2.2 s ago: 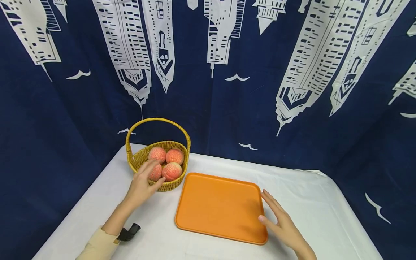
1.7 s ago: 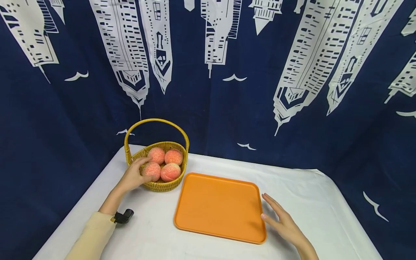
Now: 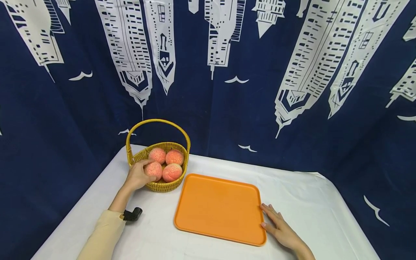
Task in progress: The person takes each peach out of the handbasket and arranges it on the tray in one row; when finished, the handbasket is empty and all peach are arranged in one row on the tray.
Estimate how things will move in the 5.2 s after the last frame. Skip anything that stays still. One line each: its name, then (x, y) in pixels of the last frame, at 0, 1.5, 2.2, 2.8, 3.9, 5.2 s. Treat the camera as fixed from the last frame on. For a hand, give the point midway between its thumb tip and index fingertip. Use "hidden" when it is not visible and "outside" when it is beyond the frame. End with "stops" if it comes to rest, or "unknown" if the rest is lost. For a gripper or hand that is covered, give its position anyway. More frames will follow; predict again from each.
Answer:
pink and yellow peach: (153, 171) (211, 180) (250, 203) (251, 206) stops
left hand: (159, 168) (217, 178) (256, 199) (257, 201) (241, 190) (178, 167)

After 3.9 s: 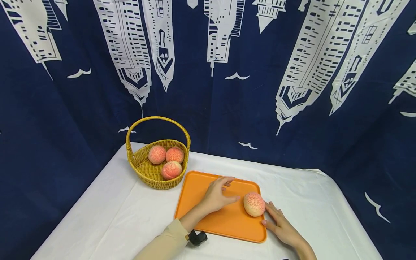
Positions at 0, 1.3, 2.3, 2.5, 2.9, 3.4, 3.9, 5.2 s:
pink and yellow peach: (172, 170) (172, 170) (170, 166) (171, 165) (183, 167) (214, 188) (227, 199) (233, 200)
left hand: (241, 188) (178, 165) (175, 163) (176, 162) (189, 166) (221, 186) (236, 198) (240, 196)

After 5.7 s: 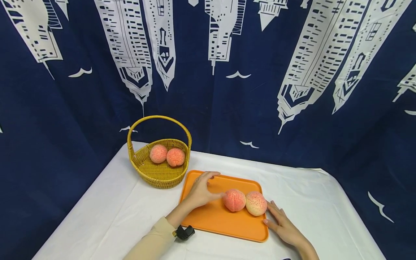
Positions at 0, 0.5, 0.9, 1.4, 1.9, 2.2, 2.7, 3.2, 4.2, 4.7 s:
left hand: (227, 184) (180, 156) (177, 153) (181, 154) (178, 156) (178, 157) (178, 158) (178, 159) (180, 159) (178, 156)

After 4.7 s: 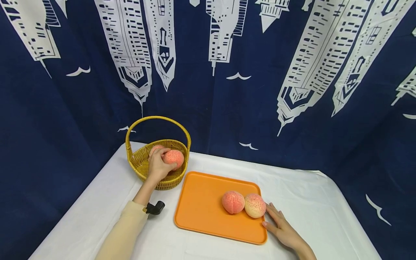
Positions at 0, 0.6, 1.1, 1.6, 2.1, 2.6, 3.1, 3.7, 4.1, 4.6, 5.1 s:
pink peach: (174, 160) (199, 180) (209, 193) (210, 196) stops
left hand: (177, 157) (204, 177) (214, 190) (216, 193) (217, 194) (217, 195) (217, 195) (206, 176) (164, 147) (165, 151) (164, 151)

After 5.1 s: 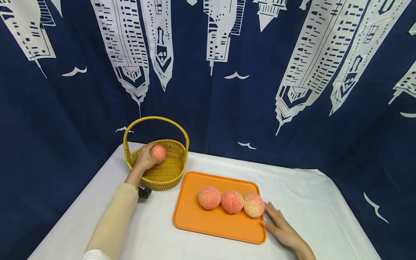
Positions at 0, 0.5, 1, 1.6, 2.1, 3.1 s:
pink peach: (157, 154) (160, 152) (167, 163) (185, 191) (187, 194) (188, 194)
left hand: (163, 151) (164, 151) (172, 162) (190, 190) stops

